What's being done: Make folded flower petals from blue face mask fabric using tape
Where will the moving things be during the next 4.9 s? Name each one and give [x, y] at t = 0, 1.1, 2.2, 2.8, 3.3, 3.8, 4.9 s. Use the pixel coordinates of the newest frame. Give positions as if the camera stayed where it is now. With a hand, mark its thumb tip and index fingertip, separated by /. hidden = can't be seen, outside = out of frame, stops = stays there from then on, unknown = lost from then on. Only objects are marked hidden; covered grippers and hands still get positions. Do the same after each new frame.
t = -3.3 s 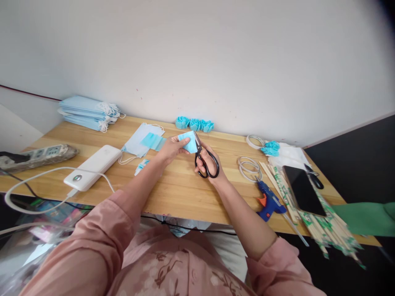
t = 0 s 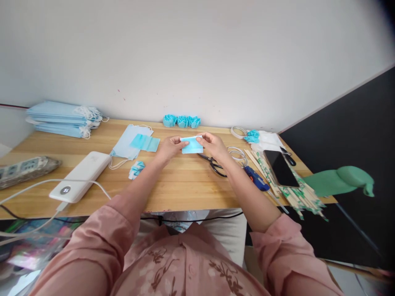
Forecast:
blue mask fabric piece: [192, 145] hidden [185, 142] [187, 140] [186, 141] [187, 141] [201, 126]
left hand: [191, 142]/[186, 145] [179, 134]/[178, 138] [187, 138]/[182, 141] [183, 134]/[181, 139] [184, 136]/[183, 138] [186, 135]/[186, 143] [178, 137]/[176, 139]

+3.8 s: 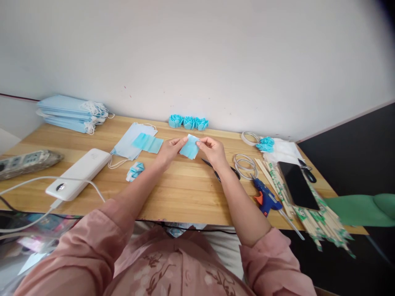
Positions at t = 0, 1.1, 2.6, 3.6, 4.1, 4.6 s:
blue mask fabric piece: [190, 146] [205, 133] [190, 161] stops
blue mask fabric piece: [148, 143] [148, 143] hidden [185, 142] [183, 145] [189, 147]
left hand: [189, 139]/[189, 147] [181, 140]/[179, 143] [187, 140]/[189, 146] [182, 138]/[183, 134] [183, 139]/[184, 137] [189, 142]/[191, 143]
right hand: [196, 143]/[196, 145] [210, 126]/[209, 117] unknown

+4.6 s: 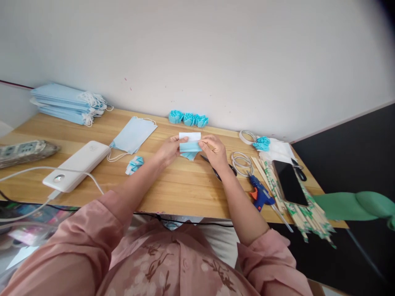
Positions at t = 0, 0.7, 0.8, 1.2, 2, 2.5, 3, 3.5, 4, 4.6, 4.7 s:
blue mask fabric piece: [189, 142] [197, 144] [196, 144] [197, 144] [197, 145] [198, 144] stops
left hand: [190, 137]/[191, 138] [197, 145]/[199, 143] [198, 145]/[199, 144] [192, 133]/[196, 140] [197, 142]/[192, 146] [195, 141]/[191, 145] [189, 135]/[189, 131] [188, 146]/[196, 143] [199, 148]/[194, 152] [196, 143]/[189, 145] [196, 143]/[189, 146]
right hand: [200, 143]/[197, 145] [204, 138]/[205, 139] [204, 138]/[205, 138] [203, 140]/[204, 134] [202, 140]/[203, 134] [204, 140]/[204, 133] [208, 138]/[206, 140] stops

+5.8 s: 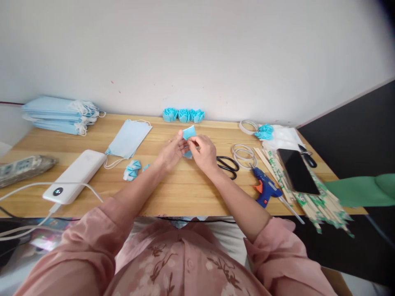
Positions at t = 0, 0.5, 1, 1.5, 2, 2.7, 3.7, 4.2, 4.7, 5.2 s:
blue mask fabric piece: [189, 133] [189, 142] [192, 145] [187, 140] [186, 140] [188, 141] [188, 141] [188, 143] [183, 142] [184, 142]
left hand: [185, 130]/[188, 137] [192, 139]/[193, 140] [194, 142]/[190, 148] [192, 141]/[190, 145] [189, 138]/[186, 140] [185, 142]/[189, 146] [185, 141]/[186, 146] [190, 140]/[188, 141] [186, 138]/[185, 139] [187, 138]/[186, 139]
right hand: [189, 142]/[187, 145] [197, 133]/[197, 142] [200, 132]/[203, 144] [187, 143]/[192, 139] [193, 142]/[192, 132] [194, 144]/[192, 141] [191, 146]/[192, 146] [194, 141]/[196, 126] [242, 152]/[241, 150] [245, 166]/[246, 166]

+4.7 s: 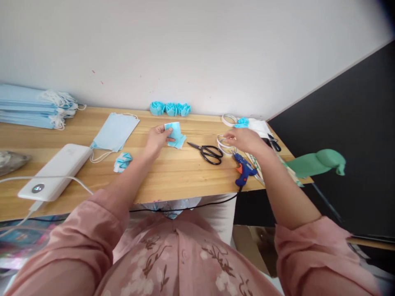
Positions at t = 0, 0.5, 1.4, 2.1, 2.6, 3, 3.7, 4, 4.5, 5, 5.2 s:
thin white tape roll: [226, 144] [227, 146] [226, 135] stops
left hand: [176, 128]/[174, 130] [176, 129]/[175, 130] [176, 126]/[176, 128] [178, 123]/[179, 130] [179, 123]/[180, 131] [182, 128]/[180, 130] [178, 123]/[176, 127] [180, 126]/[176, 129] [181, 127]/[178, 130] [182, 134]/[180, 138] [184, 134]/[181, 139]
right hand: [225, 140]/[224, 138] [228, 153]/[229, 152] [192, 123]/[187, 129] [184, 121]/[187, 133] [186, 120]/[187, 132] [186, 121]/[186, 133] [183, 123]/[184, 134] [182, 123]/[182, 130] [184, 123]/[184, 132] [176, 129]/[178, 132] [178, 127]/[179, 133]

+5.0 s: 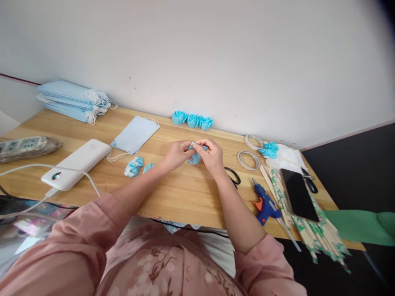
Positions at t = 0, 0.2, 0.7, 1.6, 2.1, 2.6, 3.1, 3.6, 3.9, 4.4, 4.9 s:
black-handled scissors: [231, 175] [231, 175] [231, 175] [231, 175] [231, 175] [231, 175] [219, 174] [201, 158] [198, 150] [191, 156] [193, 156]
blue mask fabric piece: [193, 147] [193, 147] [190, 140] [190, 142] [194, 145] [191, 142] [183, 133] [174, 128] [172, 128] [172, 128] [175, 130]
left hand: [198, 151]/[196, 153] [201, 151]/[197, 156] [194, 140]/[193, 142] [194, 140]/[192, 141] [198, 144]/[197, 145] [193, 139]/[192, 141] [183, 131]/[182, 132] [173, 129]/[174, 127] [172, 129]/[172, 126] [170, 128]/[170, 127] [174, 130]/[174, 130]
right hand: [194, 144]/[195, 147] [196, 143]/[196, 148] [196, 142]/[198, 134] [198, 142]/[203, 127] [199, 140]/[201, 149] [217, 129]/[210, 140] [231, 182]/[223, 172] [208, 152]/[194, 139] [219, 137]/[188, 139] [196, 148]/[181, 150] [197, 147]/[180, 151]

